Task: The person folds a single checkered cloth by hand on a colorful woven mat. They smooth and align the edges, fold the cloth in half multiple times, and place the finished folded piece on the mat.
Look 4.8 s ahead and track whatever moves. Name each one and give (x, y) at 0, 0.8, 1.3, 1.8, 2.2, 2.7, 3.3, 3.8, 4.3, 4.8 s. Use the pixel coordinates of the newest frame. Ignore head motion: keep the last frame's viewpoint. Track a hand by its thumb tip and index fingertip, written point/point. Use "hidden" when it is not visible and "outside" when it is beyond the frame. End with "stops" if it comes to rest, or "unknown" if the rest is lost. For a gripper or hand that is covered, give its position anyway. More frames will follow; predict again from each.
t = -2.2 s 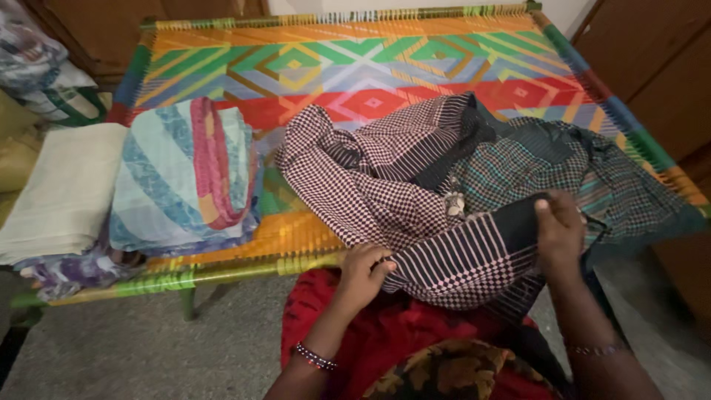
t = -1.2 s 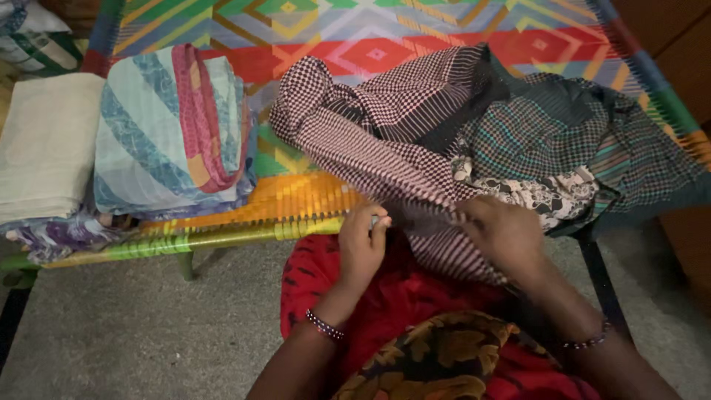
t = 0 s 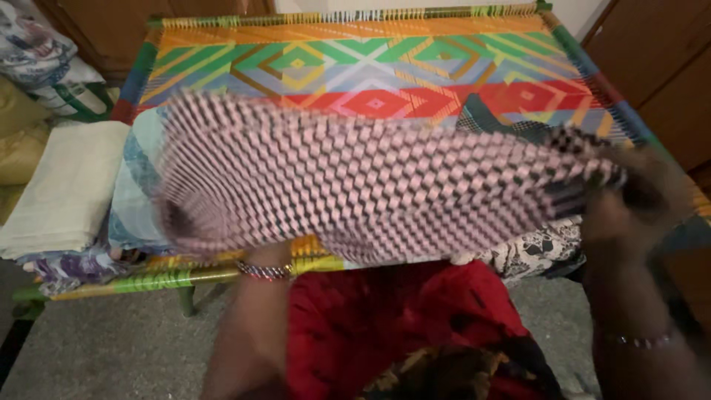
pink and black checkered cloth: (372, 183) (358, 245) (344, 267) (327, 254) (319, 254) (323, 253) (328, 251) (395, 208) (361, 226) (363, 238)
left hand: (354, 189)/(362, 169) (298, 271)/(306, 263) (334, 248)/(334, 228) (417, 288)/(410, 278) (383, 262)/(378, 256) (384, 249)/(390, 230) (390, 279)/(387, 275) (375, 138)/(379, 131) (352, 238)/(355, 234) (325, 254)/(325, 238)
right hand: (605, 172)/(602, 166) (510, 244)/(505, 228) (473, 270)/(465, 251) (472, 259)/(462, 255) (484, 266)/(473, 250) (467, 270)/(469, 271) (512, 275)/(499, 271) (540, 160)/(536, 155) (472, 254)/(467, 249) (457, 290)/(443, 242)

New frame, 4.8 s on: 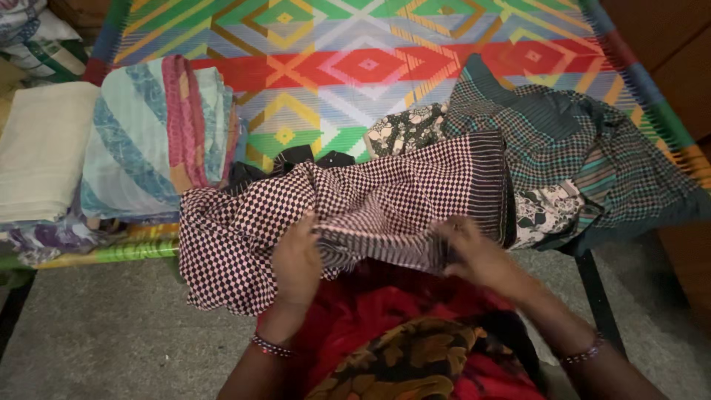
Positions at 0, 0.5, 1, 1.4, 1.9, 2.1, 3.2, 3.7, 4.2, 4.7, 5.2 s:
pink and black checkered cloth: (350, 217) (375, 232) (369, 137) (357, 202) (349, 204) (346, 207) (341, 208) (355, 221) (341, 171) (409, 165) (384, 194)
left hand: (309, 234)/(310, 218) (215, 250)/(209, 242) (292, 140)/(300, 126) (376, 257)/(385, 246) (386, 256)/(395, 243) (395, 250)/(393, 236) (335, 225)/(321, 189) (400, 277)/(407, 267) (335, 195)/(331, 189) (389, 165)/(404, 149) (446, 235)/(442, 210)
right hand: (446, 270)/(434, 221) (625, 205)/(605, 196) (666, 89)/(677, 79) (558, 205)/(548, 199) (435, 226)/(429, 207) (403, 246)/(391, 229) (505, 186)/(490, 157) (496, 172)/(486, 149) (497, 175)/(480, 144) (613, 182)/(604, 157) (517, 195)/(508, 157)

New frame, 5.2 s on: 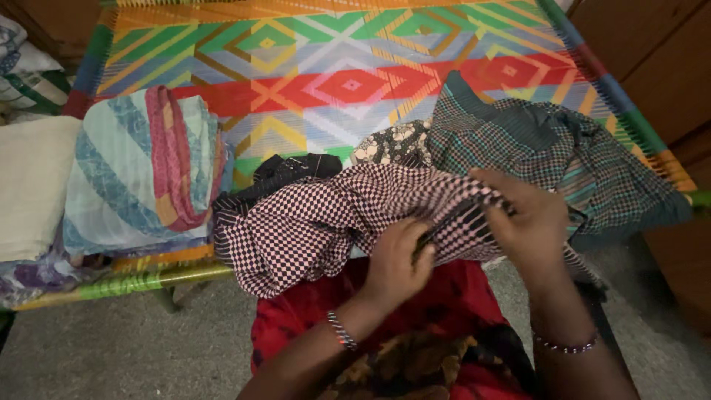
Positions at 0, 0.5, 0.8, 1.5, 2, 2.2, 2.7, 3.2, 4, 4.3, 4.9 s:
pink and black checkered cloth: (367, 211) (347, 219) (358, 216) (353, 225) (360, 251) (365, 250) (376, 252) (370, 244) (363, 248) stops
left hand: (430, 248)/(424, 224) (427, 227)/(413, 205) (382, 228)/(376, 212) (296, 195)/(286, 173) (310, 231)/(309, 208) (313, 245)/(318, 227) (346, 279)/(349, 276) (294, 249)/(295, 242) (345, 268)/(349, 246) (354, 274)/(356, 265) (391, 312)/(391, 302)
right hand: (494, 206)/(482, 170) (454, 231)/(444, 199) (507, 207)/(501, 181) (535, 207)/(522, 179) (543, 205)/(532, 174) (562, 200)/(550, 177) (599, 202)/(592, 168) (551, 197)/(542, 177) (549, 192)/(541, 175) (547, 194)/(540, 177) (546, 187)/(548, 172)

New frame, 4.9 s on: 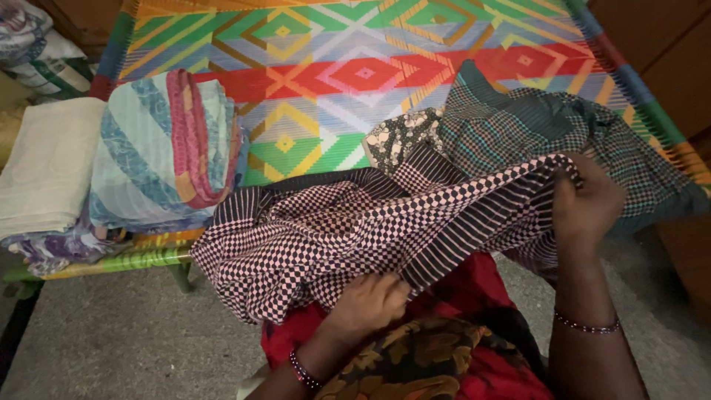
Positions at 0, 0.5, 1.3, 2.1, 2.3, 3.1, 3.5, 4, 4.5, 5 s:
pink and black checkered cloth: (372, 228) (375, 229) (374, 229) (374, 229) (379, 228) (319, 192) (334, 128) (385, 157) (395, 186) (388, 193)
left hand: (402, 293)/(402, 283) (399, 287)/(406, 264) (371, 263)/(393, 243) (354, 228)/(343, 212) (335, 213)/(329, 205) (175, 40)/(177, 36) outside (281, 162)/(287, 146) (338, 246)/(344, 232) (339, 252)/(345, 239)
right hand: (564, 172)/(567, 157) (560, 172)/(568, 156) (551, 174)/(558, 158) (552, 176)/(558, 165) (554, 177)/(557, 161) (452, 220)/(457, 195) (544, 44)/(545, 18) (606, 128)/(591, 115) (507, 239)/(500, 235) (403, 260)/(396, 233)

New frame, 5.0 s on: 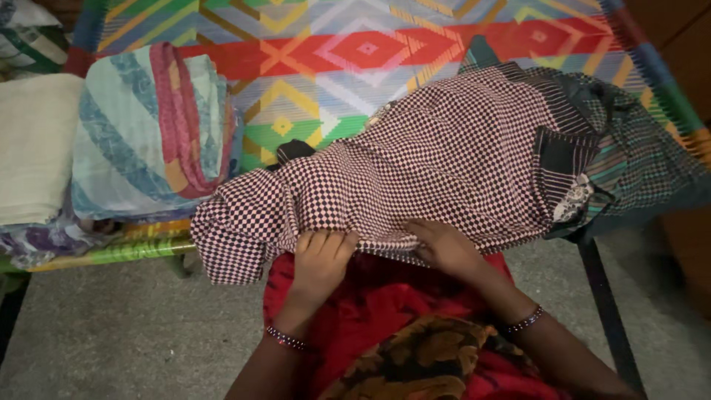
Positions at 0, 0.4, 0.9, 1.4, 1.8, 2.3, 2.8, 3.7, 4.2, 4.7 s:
pink and black checkered cloth: (400, 183) (392, 179) (391, 183) (396, 174) (399, 179) (404, 177) (402, 178) (421, 178) (418, 175) (420, 164)
left hand: (350, 246)/(356, 233) (351, 242)/(356, 229) (353, 240)/(346, 232) (358, 240)/(347, 236) (379, 246)/(382, 234) (389, 237)/(383, 213) (208, 95)/(211, 70) (452, 283)/(462, 259) (458, 236)/(441, 221) (456, 201)/(439, 181)
right hand: (414, 253)/(407, 224) (482, 216)/(467, 203) (421, 260)/(411, 222) (428, 202)/(408, 185) (490, 184)/(474, 166) (498, 185)/(477, 167) (518, 177)/(499, 147) (518, 169)/(501, 140) (505, 168)/(485, 138) (497, 181)/(474, 151)

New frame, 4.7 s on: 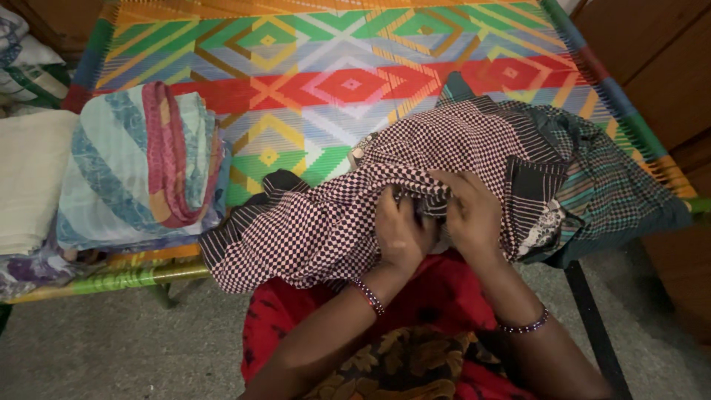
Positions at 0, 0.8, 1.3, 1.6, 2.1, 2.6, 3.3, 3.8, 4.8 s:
pink and black checkered cloth: (389, 183) (393, 197) (393, 192) (389, 195) (390, 192) (393, 187) (376, 201) (364, 204) (376, 107)
left hand: (425, 218)/(410, 199) (360, 250)/(361, 238) (349, 259)/(348, 241) (350, 263)/(345, 231) (353, 266)/(344, 258) (209, 158)/(214, 134) (234, 259)/(225, 240) (160, 205)/(154, 193) (216, 155)/(221, 140)
right hand: (457, 198)/(434, 170) (495, 192)/(481, 161) (499, 207)/(483, 175) (497, 208)/(482, 179) (499, 211)/(484, 181) (440, 235)/(429, 212) (417, 275)/(407, 254) (454, 267)/(441, 252) (569, 117)/(572, 112)

